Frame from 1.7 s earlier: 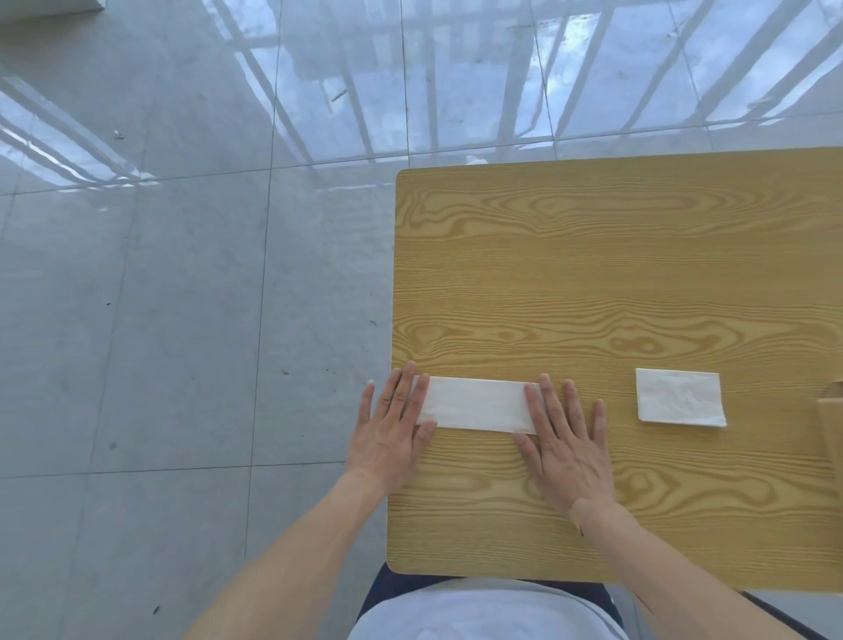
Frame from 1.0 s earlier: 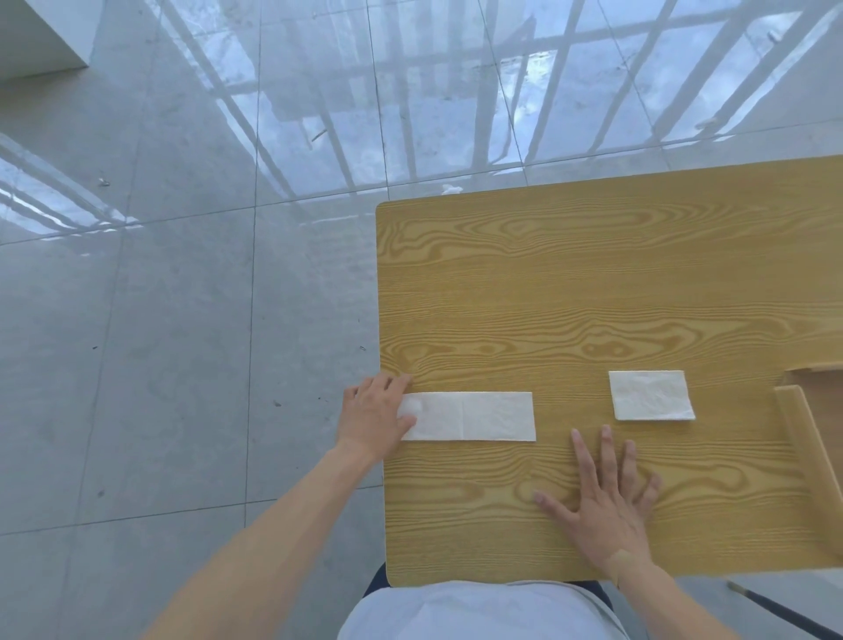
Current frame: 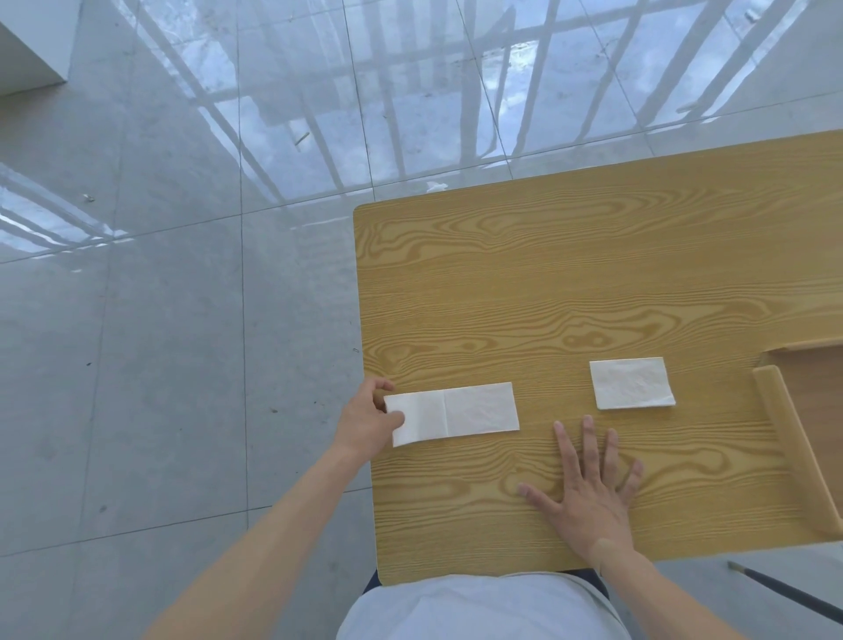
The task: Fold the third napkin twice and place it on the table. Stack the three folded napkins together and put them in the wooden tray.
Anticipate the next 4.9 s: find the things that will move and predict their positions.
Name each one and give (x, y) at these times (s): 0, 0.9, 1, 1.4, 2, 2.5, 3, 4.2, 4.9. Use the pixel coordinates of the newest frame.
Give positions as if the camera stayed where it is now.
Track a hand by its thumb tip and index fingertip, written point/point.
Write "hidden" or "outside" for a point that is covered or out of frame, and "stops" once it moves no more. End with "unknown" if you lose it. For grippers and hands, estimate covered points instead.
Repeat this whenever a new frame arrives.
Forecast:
white paper napkin: (450, 412) (496, 404) (497, 403) (483, 407) (479, 409) (484, 420) (485, 428) (636, 413) (638, 381)
left hand: (398, 415)/(395, 388) (517, 398)/(501, 375) (513, 397)/(498, 374) (450, 404)/(442, 384) (448, 409)/(448, 393) (454, 427)/(448, 420) (455, 436)/(453, 429) (598, 415)/(597, 414) (605, 384)/(602, 382)
right hand: (523, 482)/(564, 426) (524, 484)/(562, 425) (524, 484)/(563, 424) (511, 436)/(526, 392) (497, 411)/(499, 383) (504, 428)/(507, 423) (512, 437)/(512, 430) (670, 411)/(673, 407) (669, 379)/(671, 379)

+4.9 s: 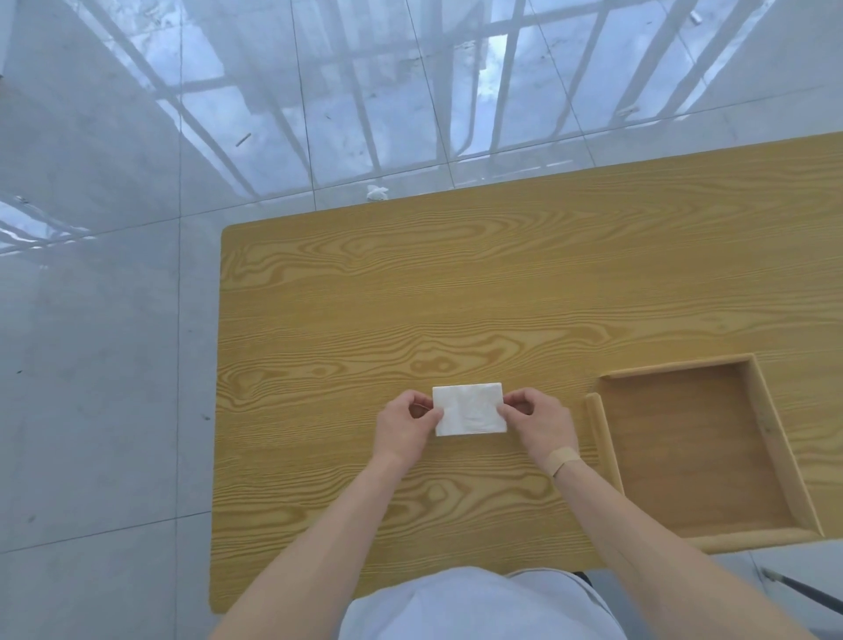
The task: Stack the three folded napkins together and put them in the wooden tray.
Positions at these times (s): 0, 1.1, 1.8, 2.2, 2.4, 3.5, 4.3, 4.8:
white paper napkin: (469, 409) (468, 408) (471, 415) (479, 435) (478, 455) (541, 561) outside (770, 545)
stack of folded white napkins: hidden hidden (471, 415) (479, 431) (477, 452) (541, 559) (789, 638) (768, 544)
left hand: (440, 411)/(436, 409) (445, 403)/(435, 379) (446, 413)/(447, 393) (448, 439)/(454, 428) (448, 461)/(451, 449) (505, 536)/(508, 534) (739, 603)/(740, 601) (715, 526)/(722, 526)
right hand: (500, 407)/(500, 407) (490, 409)/(495, 376) (489, 411)/(487, 389) (506, 448)/(512, 436) (506, 469)/(506, 453) (581, 579)/(581, 566) outside (815, 558)/(820, 545)

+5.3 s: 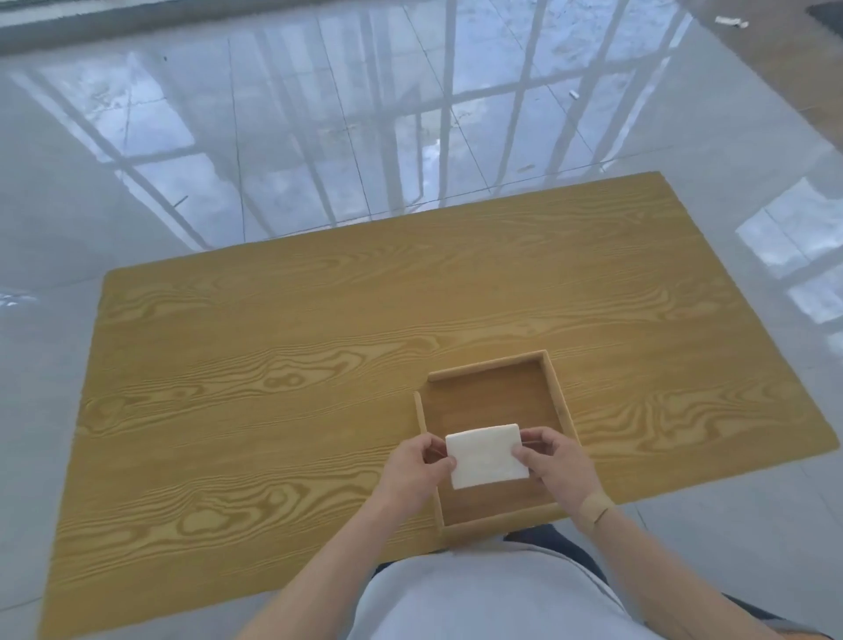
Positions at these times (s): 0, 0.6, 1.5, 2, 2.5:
white paper napkin: (486, 455) (505, 457) stops
stack of folded white napkins: (486, 455) (505, 457) stops
left hand: (453, 461)/(454, 459) (472, 462)/(471, 457) (476, 494)/(464, 436) (476, 491)/(461, 439) (475, 500)/(462, 446)
right hand: (512, 449)/(513, 442) (534, 450)/(530, 445) (535, 486)/(524, 423) (537, 482)/(525, 431) (537, 490)/(525, 437)

